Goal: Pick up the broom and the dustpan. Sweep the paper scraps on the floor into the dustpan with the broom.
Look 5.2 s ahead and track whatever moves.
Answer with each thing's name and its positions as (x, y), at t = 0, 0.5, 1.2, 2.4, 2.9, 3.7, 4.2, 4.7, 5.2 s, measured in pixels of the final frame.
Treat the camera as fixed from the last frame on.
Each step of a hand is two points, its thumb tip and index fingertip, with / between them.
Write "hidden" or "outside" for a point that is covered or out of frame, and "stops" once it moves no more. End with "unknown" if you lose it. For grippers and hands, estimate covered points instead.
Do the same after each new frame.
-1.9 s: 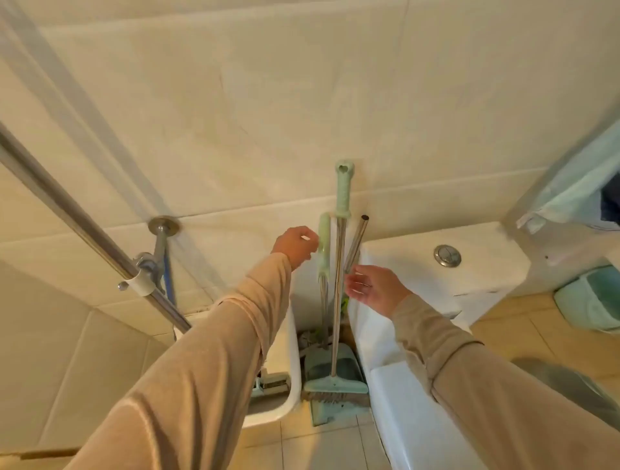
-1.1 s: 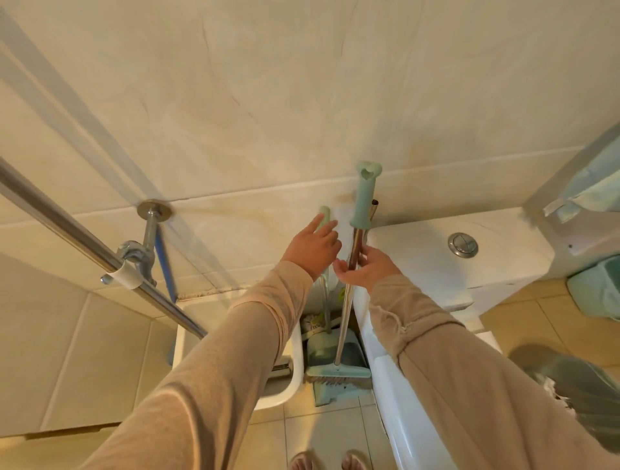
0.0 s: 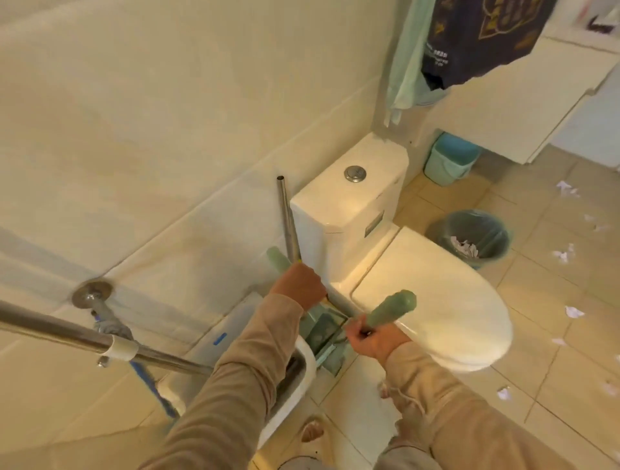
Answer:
green broom with metal pole: (351, 332) (373, 418) outside outside outside outside outside outside outside
green long-handled dustpan: (322, 332) (343, 383) outside outside outside outside outside outside (591, 462)
left hand: (304, 291)/(301, 289) (349, 348)/(349, 338) outside outside/(565, 450) outside/(569, 443) outside/(603, 424) outside/(607, 411) outside/(612, 405) outside/(603, 402)
right hand: (359, 313)/(367, 318) (384, 418)/(401, 432) outside outside outside outside outside outside outside

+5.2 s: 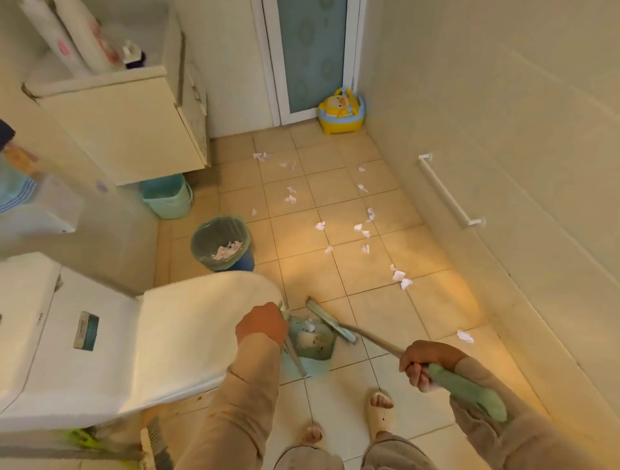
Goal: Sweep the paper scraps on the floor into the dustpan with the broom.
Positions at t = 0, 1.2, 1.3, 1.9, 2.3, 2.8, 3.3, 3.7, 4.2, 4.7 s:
green broom with metal pole: (386, 346) (581, 383) (580, 380) (522, 391) (531, 360) (529, 282) (516, 247) (514, 271) (512, 256) (481, 221)
green long-handled dustpan: (310, 344) (450, 331) (455, 326) (444, 316) (435, 308) (427, 280) (442, 273) (441, 275) (431, 279) (414, 246)
left hand: (281, 315)/(271, 314) (434, 295)/(422, 288) (440, 292)/(428, 286) (439, 271)/(428, 263) (424, 267)/(413, 259) (399, 252)/(385, 250) (407, 258)/(390, 255) (407, 251)/(390, 250) (399, 249)/(382, 248) (384, 231)/(369, 232)
right hand: (405, 372)/(413, 363) (580, 412)/(584, 409) (578, 403)/(580, 405) (525, 422)/(539, 418) (540, 395)/(556, 389) (543, 309)/(554, 302) (520, 262)/(526, 257) (533, 288)/(545, 278) (528, 271)/(546, 259) (492, 234)/(500, 229)

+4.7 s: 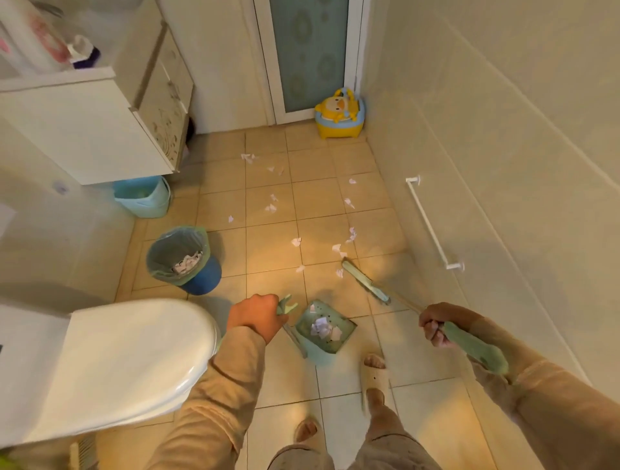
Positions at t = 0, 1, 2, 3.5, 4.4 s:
green broom with metal pole: (413, 307) (404, 255) (404, 204) (406, 263) (373, 179)
green long-handled dustpan: (323, 331) (350, 258) (344, 246) (339, 255) (334, 228)
white paper scraps: (339, 249) (352, 257) (344, 246) (338, 253) (333, 226)
left hand: (287, 309)/(274, 305) (318, 244)/(302, 245) (312, 235)/(299, 238) (311, 232)/(297, 233) (293, 224)/(281, 230)
right hand: (426, 326)/(429, 326) (428, 277)/(435, 277) (411, 216)/(412, 212) (432, 283)/(431, 280) (391, 186)/(393, 181)

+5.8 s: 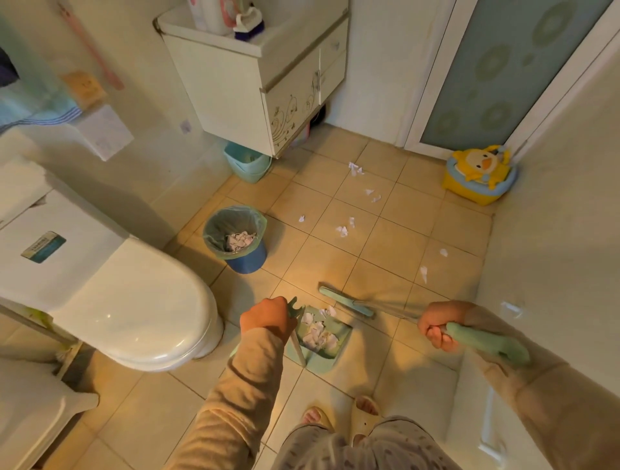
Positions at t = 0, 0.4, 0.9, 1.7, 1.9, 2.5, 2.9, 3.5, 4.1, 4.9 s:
green broom with metal pole: (404, 315) (399, 341) (419, 342) (490, 332) (519, 307) (549, 221) (518, 220) (509, 251) (510, 239) (491, 167)
green long-handled dustpan: (319, 339) (318, 345) (326, 340) (407, 288) (435, 268) (452, 225) (449, 213) (440, 220) (431, 219) (428, 189)
white paper scraps: (319, 335) (317, 339) (327, 335) (409, 284) (436, 264) (453, 221) (450, 211) (441, 217) (433, 217) (427, 186)
left hand: (294, 313)/(282, 306) (297, 313)/(283, 307) (293, 323)/(281, 315) (378, 259)/(365, 255) (405, 238)/(390, 235) (431, 194)/(416, 191) (430, 187)/(414, 185) (426, 193)/(415, 191) (408, 191)/(394, 191) (394, 183)/(382, 189)
right hand: (425, 335)/(435, 335) (422, 366)/(424, 372) (437, 373)/(444, 371) (495, 363)/(506, 358) (522, 335)/(532, 329) (545, 237)/(557, 239) (519, 237)/(527, 234) (519, 273)/(528, 259) (517, 266)/(532, 254) (505, 183)/(512, 173)

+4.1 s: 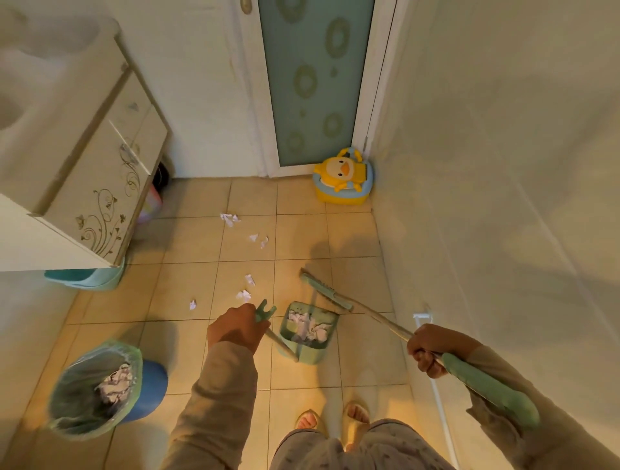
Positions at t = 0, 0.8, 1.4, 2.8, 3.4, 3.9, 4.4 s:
green broom with metal pole: (392, 327) (343, 228) (276, 233) (220, 199) (225, 213) (229, 208) (253, 229)
green long-handled dustpan: (307, 331) (290, 288) (254, 292) (219, 262) (218, 271) (226, 276) (231, 284)
white paper scraps: (308, 328) (287, 285) (252, 289) (214, 261) (214, 270) (222, 275) (227, 283)
left hand: (266, 313)/(252, 313) (245, 312)/(235, 320) (221, 305)/(212, 315) (183, 291)/(175, 304) (192, 304)/(183, 317) (195, 306)/(184, 320) (196, 316)/(185, 329)
right hand: (412, 354)/(419, 347) (363, 238)/(364, 230) (289, 239)/(292, 247) (238, 200)/(234, 196) (241, 215)/(238, 217) (246, 201)/(244, 199) (273, 221)/(270, 222)

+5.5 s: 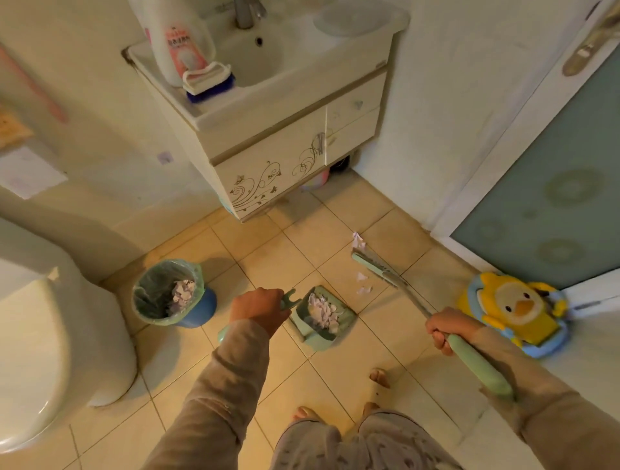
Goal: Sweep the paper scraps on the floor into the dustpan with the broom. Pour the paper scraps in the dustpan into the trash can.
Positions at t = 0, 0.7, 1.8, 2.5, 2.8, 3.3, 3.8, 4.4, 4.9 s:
green broom with metal pole: (421, 307) (426, 295) (449, 241) (446, 189) (451, 205) (460, 210) (452, 236) (442, 213) (401, 201)
green long-handled dustpan: (322, 318) (341, 297) (371, 256) (397, 223) (395, 224) (392, 228) (387, 234) (369, 241) (362, 246)
white paper scraps: (324, 313) (342, 292) (370, 250) (395, 219) (393, 219) (391, 225) (385, 230) (368, 239) (358, 243)
left hand: (290, 301)/(282, 297) (299, 280)/(291, 275) (336, 238)/(325, 237) (365, 216)/(351, 216) (368, 217)/(355, 216) (367, 210)/(353, 209) (364, 218)/(350, 220) (345, 266)/(336, 266) (383, 326)/(369, 318)
right hand: (432, 332)/(435, 326) (438, 308)/(446, 304) (460, 257)/(467, 251) (449, 202)/(459, 199) (467, 221)/(471, 216) (479, 221)/(486, 211) (480, 250)/(480, 247) (465, 228)/(469, 219) (422, 207)/(422, 207)

